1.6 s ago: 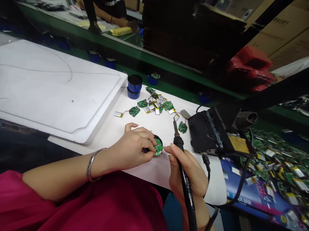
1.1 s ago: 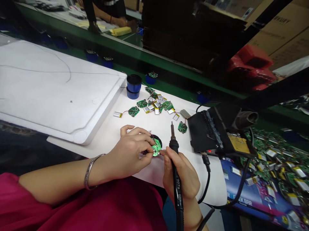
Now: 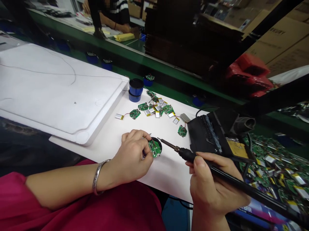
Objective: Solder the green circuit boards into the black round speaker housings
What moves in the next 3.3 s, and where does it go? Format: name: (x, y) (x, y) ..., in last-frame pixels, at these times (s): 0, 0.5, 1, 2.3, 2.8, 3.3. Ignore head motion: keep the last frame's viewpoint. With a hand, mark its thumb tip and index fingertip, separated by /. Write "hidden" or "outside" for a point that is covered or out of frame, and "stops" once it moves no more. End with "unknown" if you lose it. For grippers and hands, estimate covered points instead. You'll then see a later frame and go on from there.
black soldering iron: (212, 169) (212, 161) (211, 161) (228, 172) outside (283, 144)
right hand: (195, 155)/(196, 153) (192, 149)/(194, 156) (190, 150)/(193, 157) (217, 158)/(224, 164) outside (262, 131)/(260, 139)

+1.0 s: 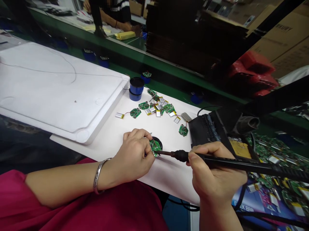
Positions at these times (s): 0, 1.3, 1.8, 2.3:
black soldering iron: (212, 161) (231, 173) outside (289, 145)
right hand: (191, 150)/(194, 157) (219, 159)/(226, 165) outside (267, 131)/(264, 139)

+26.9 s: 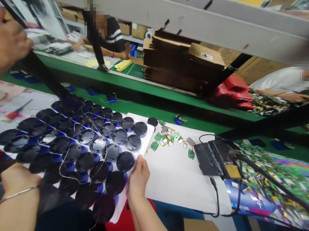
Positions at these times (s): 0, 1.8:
foam tray of speaker housings: (77, 154) (81, 136)
right hand: (141, 156)/(134, 165) (144, 152)/(143, 153)

